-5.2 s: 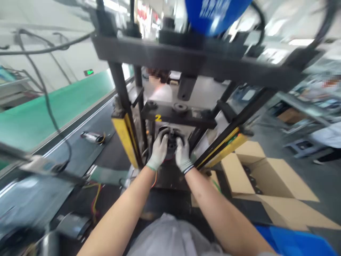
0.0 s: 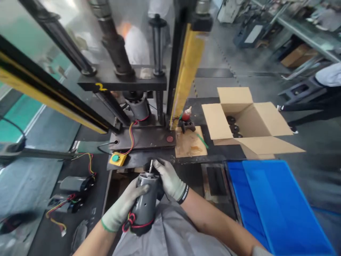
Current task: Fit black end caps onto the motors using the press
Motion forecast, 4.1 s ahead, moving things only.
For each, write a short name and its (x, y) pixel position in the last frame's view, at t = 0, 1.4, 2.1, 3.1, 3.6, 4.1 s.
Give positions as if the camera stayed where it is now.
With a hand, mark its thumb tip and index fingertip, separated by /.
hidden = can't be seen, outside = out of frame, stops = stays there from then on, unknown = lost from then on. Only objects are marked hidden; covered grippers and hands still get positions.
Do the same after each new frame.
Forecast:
grey motor with wires: (139, 108) (139, 108) (139, 108) (139, 108) (107, 162) (62, 237)
black round end cap: (134, 95) (134, 95) (134, 95) (134, 95) (90, 155) (26, 242)
grey motor with wires: (145, 203) (164, 187) (165, 185) (130, 200) (92, 255) outside
thin green brush: (201, 140) (206, 150) (174, 163) (199, 145) stops
left hand: (150, 184)/(153, 178) (161, 182)/(161, 179) (172, 182)/(168, 175) (141, 194)/(144, 187) (118, 225)/(119, 217) outside
right hand: (157, 159)/(153, 164) (208, 152)/(209, 154) (178, 168)/(180, 171) (151, 138)/(157, 127) unknown

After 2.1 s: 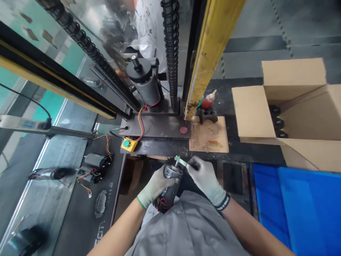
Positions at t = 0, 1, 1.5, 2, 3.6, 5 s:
grey motor with wires: (148, 89) (148, 89) (113, 149) (78, 207) hidden hidden
black round end cap: (140, 70) (140, 70) (92, 141) (48, 207) hidden hidden
grey motor with wires: (168, 186) (141, 192) (121, 222) outside (153, 117) (141, 85)
thin green brush: (182, 162) (223, 143) stops
left hand: (179, 180)/(176, 171) (144, 186)/(149, 177) (122, 210)/(124, 200) outside/(93, 252) (143, 129)/(141, 119) unknown
right hand: (187, 166)/(189, 170) (156, 129)/(166, 114) unknown

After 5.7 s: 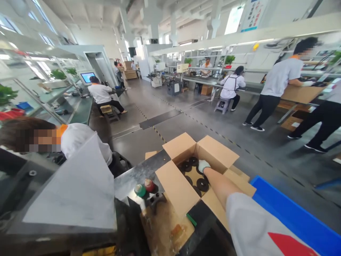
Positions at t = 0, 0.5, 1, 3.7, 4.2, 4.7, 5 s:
black round end cap: (199, 169) outside outside hidden hidden hidden hidden
right hand: (194, 163)/(198, 161) outside unknown

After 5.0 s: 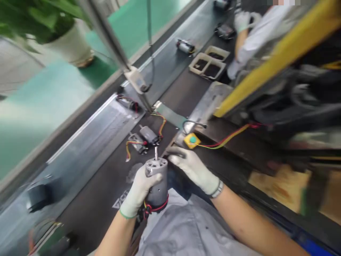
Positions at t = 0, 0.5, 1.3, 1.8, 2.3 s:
grey motor with wires: (157, 183) (335, 248) (249, 206) (267, 212) (277, 216)
thin green brush: outside outside outside (338, 208) outside
left hand: (161, 175)/(161, 163) (271, 207)/(258, 193) (234, 193)/(220, 184) (246, 196)/(232, 188) (254, 203)/(243, 193)
right hand: (171, 158)/(169, 153) (278, 179)/(261, 183) (318, 200)/(313, 203) (310, 200)/(312, 207) (330, 218)/(333, 223)

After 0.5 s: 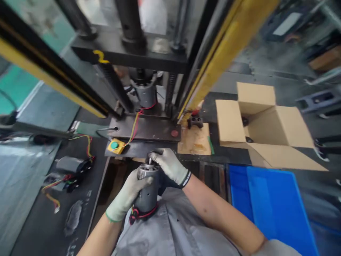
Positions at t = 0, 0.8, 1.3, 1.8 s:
grey motor with wires: (147, 192) (154, 184) (163, 180) (168, 178)
left hand: (155, 177)/(157, 169) (152, 177)/(150, 174) (160, 174)/(159, 171) (168, 175)/(167, 171)
right hand: (148, 153)/(147, 161) (213, 143)/(212, 147) (209, 146)/(212, 150) (215, 152)/(217, 155)

